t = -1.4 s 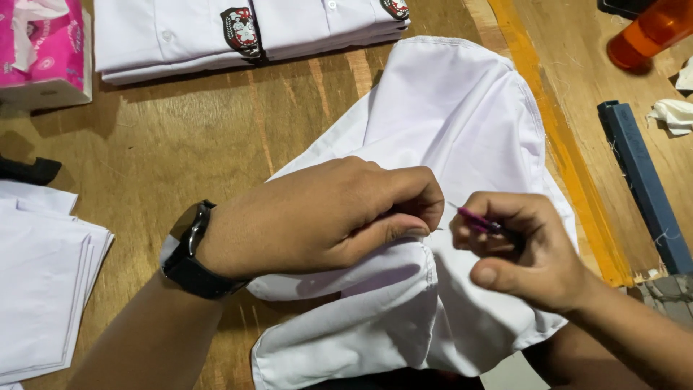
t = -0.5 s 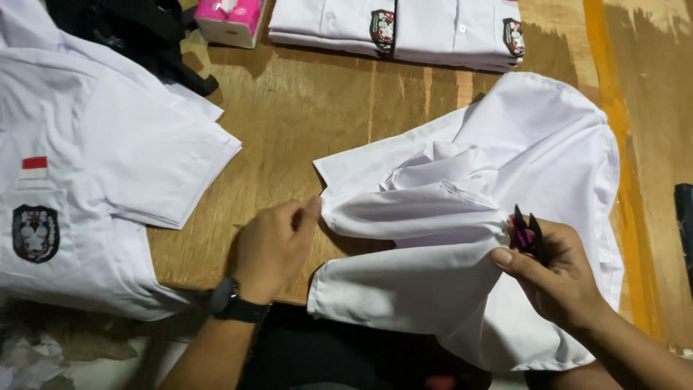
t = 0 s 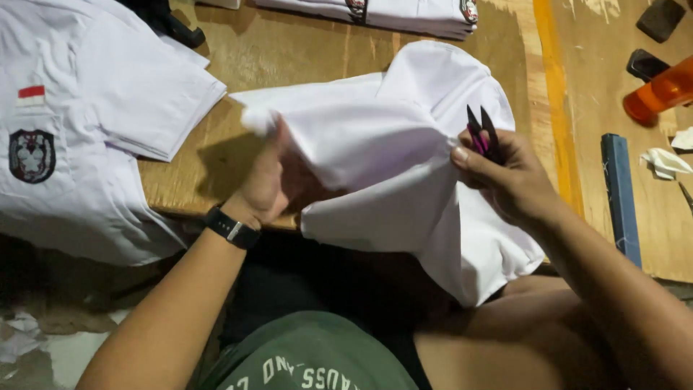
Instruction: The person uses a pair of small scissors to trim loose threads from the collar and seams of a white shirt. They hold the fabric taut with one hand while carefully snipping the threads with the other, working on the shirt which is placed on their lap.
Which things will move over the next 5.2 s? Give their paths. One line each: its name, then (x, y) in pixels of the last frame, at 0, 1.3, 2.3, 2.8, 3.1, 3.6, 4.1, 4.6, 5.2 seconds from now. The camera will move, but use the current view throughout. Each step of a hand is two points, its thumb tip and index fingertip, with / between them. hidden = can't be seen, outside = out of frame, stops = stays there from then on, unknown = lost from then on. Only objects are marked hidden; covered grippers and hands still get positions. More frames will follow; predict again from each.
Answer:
white shirt: (417, 168) (390, 276) (421, 239) (431, 238) (427, 241) (429, 241) (428, 240) (429, 231) (431, 243)
small pink and black thread scissors: (483, 135) (433, 369) outside outside outside outside outside outside outside
left hand: (271, 115)/(318, 119) outside (378, 342)/(379, 331) (383, 334)/(380, 322) (381, 335)/(381, 325) (384, 339)/(382, 329) (380, 338)/(379, 327) (379, 334)/(380, 322) outside
right hand: (453, 152)/(469, 161) (385, 385)/(385, 370) outside outside outside outside outside outside outside

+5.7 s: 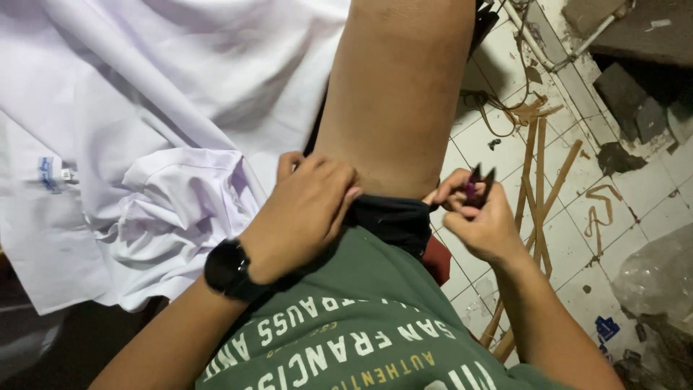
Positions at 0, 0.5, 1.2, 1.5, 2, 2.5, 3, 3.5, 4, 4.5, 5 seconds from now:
white shirt: (157, 119) (173, 143) (150, 192) (130, 224) (127, 245) (181, 185) (33, 291) (101, 252) (125, 225) (94, 240) (81, 277)
small pink and black thread scissors: (475, 188) (400, 216) (223, 257) (248, 278) (307, 302) (312, 246) (205, 268) (145, 289) (88, 292) (149, 338) outside
left hand: (359, 188)/(349, 195) (116, 292)/(96, 297) (160, 297)/(119, 273) outside outside/(54, 384) (89, 384)/(82, 387) outside outside (196, 389)/(147, 328) outside outside
right hand: (448, 218)/(437, 201) (355, 233)/(397, 203) (198, 288)/(191, 249) (246, 308)/(219, 287) (283, 312)/(290, 315) (290, 256)/(292, 261) (186, 281)/(161, 270) (147, 328)/(147, 324) (56, 360)/(69, 354) (99, 388)/(95, 379) outside

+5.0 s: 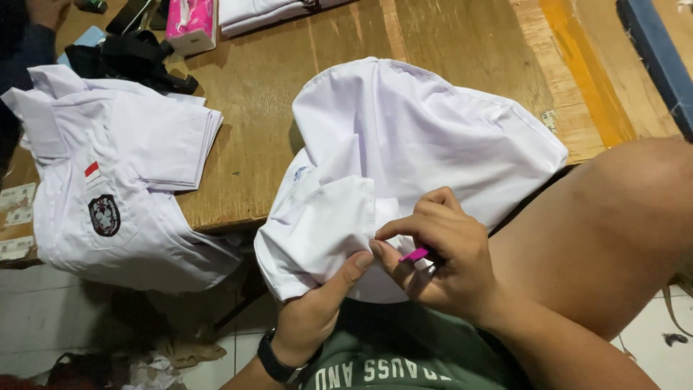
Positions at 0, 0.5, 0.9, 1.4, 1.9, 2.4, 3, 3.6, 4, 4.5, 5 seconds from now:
white shirt: (390, 173) (373, 176) (356, 172) (350, 171) (349, 172) (354, 168) (364, 171) (365, 171) (362, 170) (365, 168) (369, 157)
small pink and black thread scissors: (420, 256) (415, 283) (441, 238) (427, 248) (414, 256) (412, 264) (402, 224) (412, 220) (408, 213) (392, 201) (473, 176)
left hand: (363, 263)/(353, 227) (359, 251)/(356, 229) (353, 250)/(344, 224) (344, 250)/(327, 207) (334, 246)/(322, 216) (344, 237)/(344, 199) (344, 255)/(332, 216) (353, 261)/(346, 225) (350, 263)/(348, 218) (295, 245)/(306, 203) (312, 285)/(293, 237)
right hand: (378, 251)/(382, 241) (378, 263)/(380, 256) (405, 237)/(403, 237) outside (367, 260)/(368, 239) (365, 253)/(356, 234) (366, 212)/(368, 213) (379, 215)/(401, 240) (378, 221)/(407, 252) (382, 219)/(379, 217) (423, 173)/(419, 164)

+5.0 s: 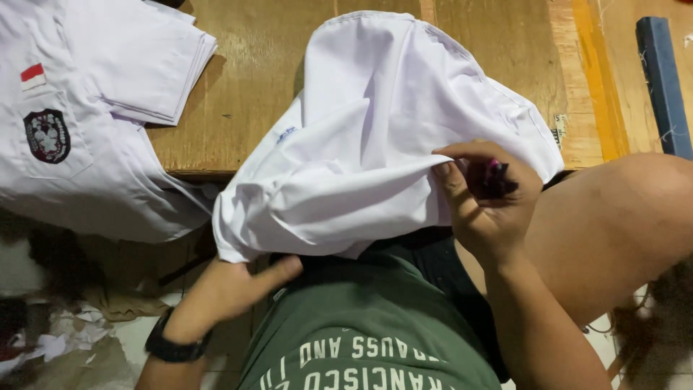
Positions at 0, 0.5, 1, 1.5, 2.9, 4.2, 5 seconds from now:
white shirt: (390, 141) (363, 154) (365, 155) (399, 149) (390, 151) (391, 147) (378, 147)
small pink and black thread scissors: (494, 178) (456, 285) (477, 248) (406, 186) (522, 250) (483, 265) (537, 246)
left hand: (292, 269)/(271, 214) (342, 226)/(338, 207) (294, 172)/(304, 173) (278, 171)/(277, 167) (250, 195)/(247, 196) (371, 207)/(396, 148) (389, 209)/(391, 203)
right hand: (442, 167)/(442, 158) (401, 228)/(397, 230) (433, 259)/(420, 256) (372, 211)/(393, 218) (440, 202)/(447, 197) (425, 207)/(422, 215) (461, 217)/(472, 213)

